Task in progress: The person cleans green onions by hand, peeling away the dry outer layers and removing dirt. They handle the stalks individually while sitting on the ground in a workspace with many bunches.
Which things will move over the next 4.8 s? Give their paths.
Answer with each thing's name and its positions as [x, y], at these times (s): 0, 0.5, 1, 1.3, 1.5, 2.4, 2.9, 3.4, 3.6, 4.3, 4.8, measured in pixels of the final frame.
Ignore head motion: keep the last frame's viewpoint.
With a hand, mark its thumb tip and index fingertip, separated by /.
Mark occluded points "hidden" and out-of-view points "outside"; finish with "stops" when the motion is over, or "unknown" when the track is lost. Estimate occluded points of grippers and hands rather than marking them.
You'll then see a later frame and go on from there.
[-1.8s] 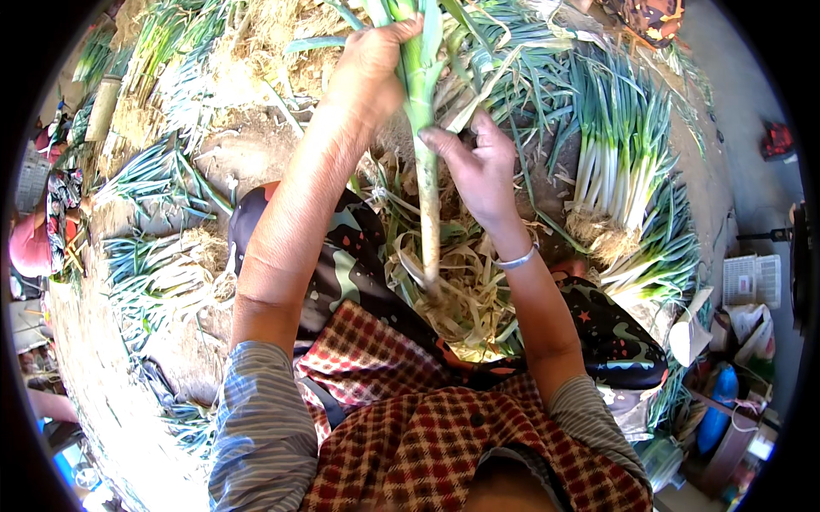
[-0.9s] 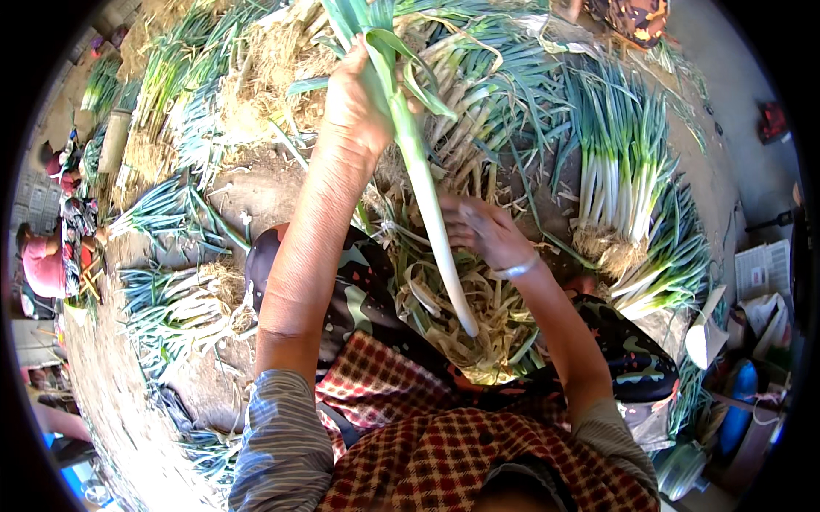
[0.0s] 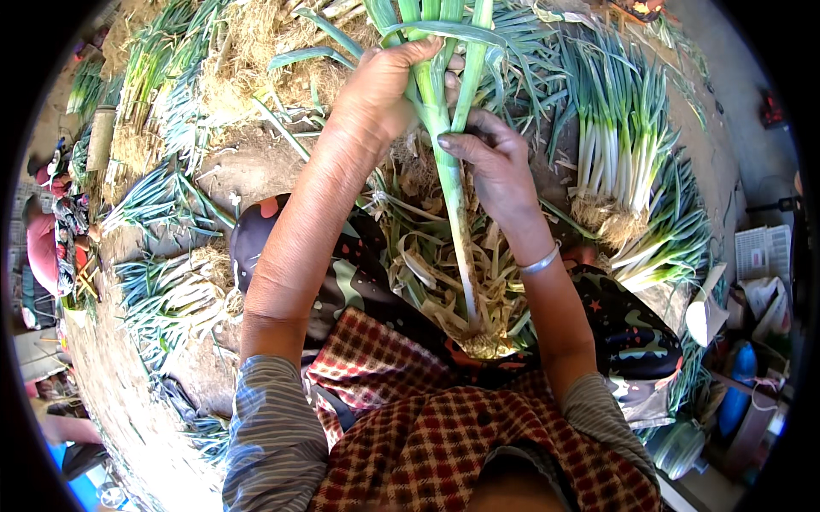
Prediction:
green onion with long white stalk: [448, 166] [424, 163] [415, 169] [419, 172] [419, 176] [392, 157] [405, 161] [360, 136] [360, 132] [455, 138] [467, 146]
pale strip of onion skin: hidden hidden hidden hidden hidden [467, 276] [469, 263] [465, 274] [473, 318] hidden hidden
left hand: [438, 40]/[446, 41] [397, 31]/[407, 40] outside/[383, 16] outside/[382, 20] outside/[377, 17] outside outside outside outside [421, 44]/[415, 75] [376, 43]/[394, 44]
right hand: [446, 137]/[448, 121] [439, 180]/[441, 160] [455, 195]/[448, 185] [438, 178]/[424, 181] [442, 179]/[430, 185] [461, 224]/[431, 241] [460, 210]/[429, 221] [517, 358]/[517, 354] [531, 381]/[532, 376] [480, 276]/[480, 273] [506, 285]/[492, 295]

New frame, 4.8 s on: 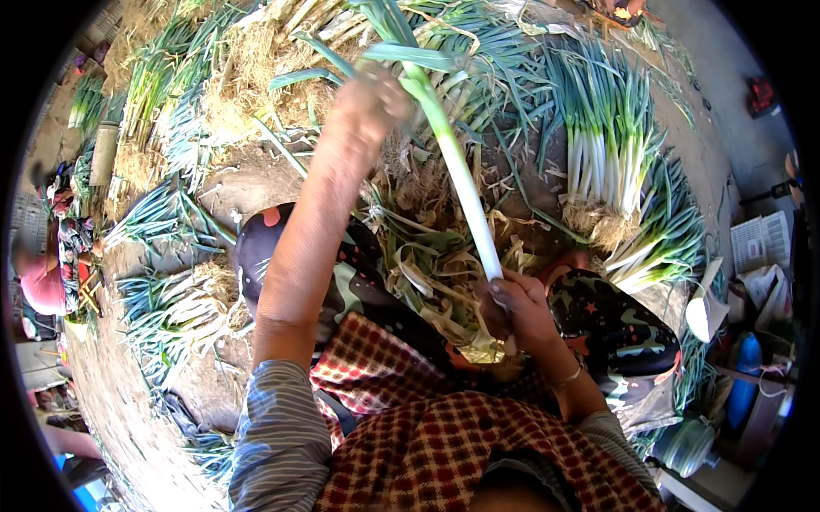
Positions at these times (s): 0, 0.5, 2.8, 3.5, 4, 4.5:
thick green onion with dirt-speckled stalk: hidden hidden hidden [462, 114] [462, 133] [477, 196]
left hand: [368, 64]/[384, 65] [445, 105]/[434, 125] [475, 104]/[478, 105] [446, 136]/[452, 129] [438, 133]/[444, 132] [463, 187]/[449, 180]
right hand: [496, 284]/[484, 295] [493, 284]/[494, 278] [610, 272]/[608, 278] [442, 143]/[448, 160] [476, 152]/[473, 164] [460, 239]/[458, 242]

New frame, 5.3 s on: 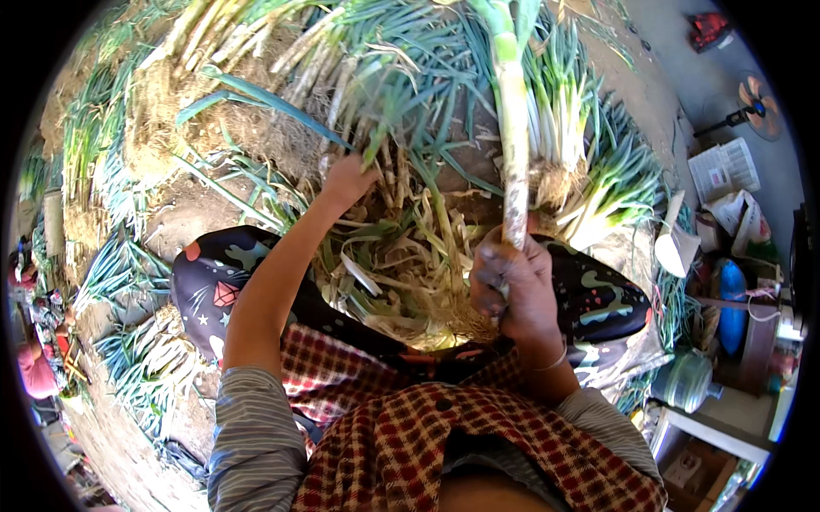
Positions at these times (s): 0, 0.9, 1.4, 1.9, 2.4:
thick green onion with dirt-speckled stalk: [514, 128] [417, 135] [337, 163] [323, 179] [301, 169]
thin green onion with brown skin: [372, 151] [306, 208] stops
left hand: [380, 168]/[361, 160] [459, 299]/[442, 286] [299, 48]/[304, 48] [304, 74]/[313, 69] [252, 56]/[256, 62]
right hand: [485, 246]/[492, 260] [458, 197]/[435, 231] [374, 218]/[371, 207] [307, 149]/[311, 130] [380, 226]/[386, 219]

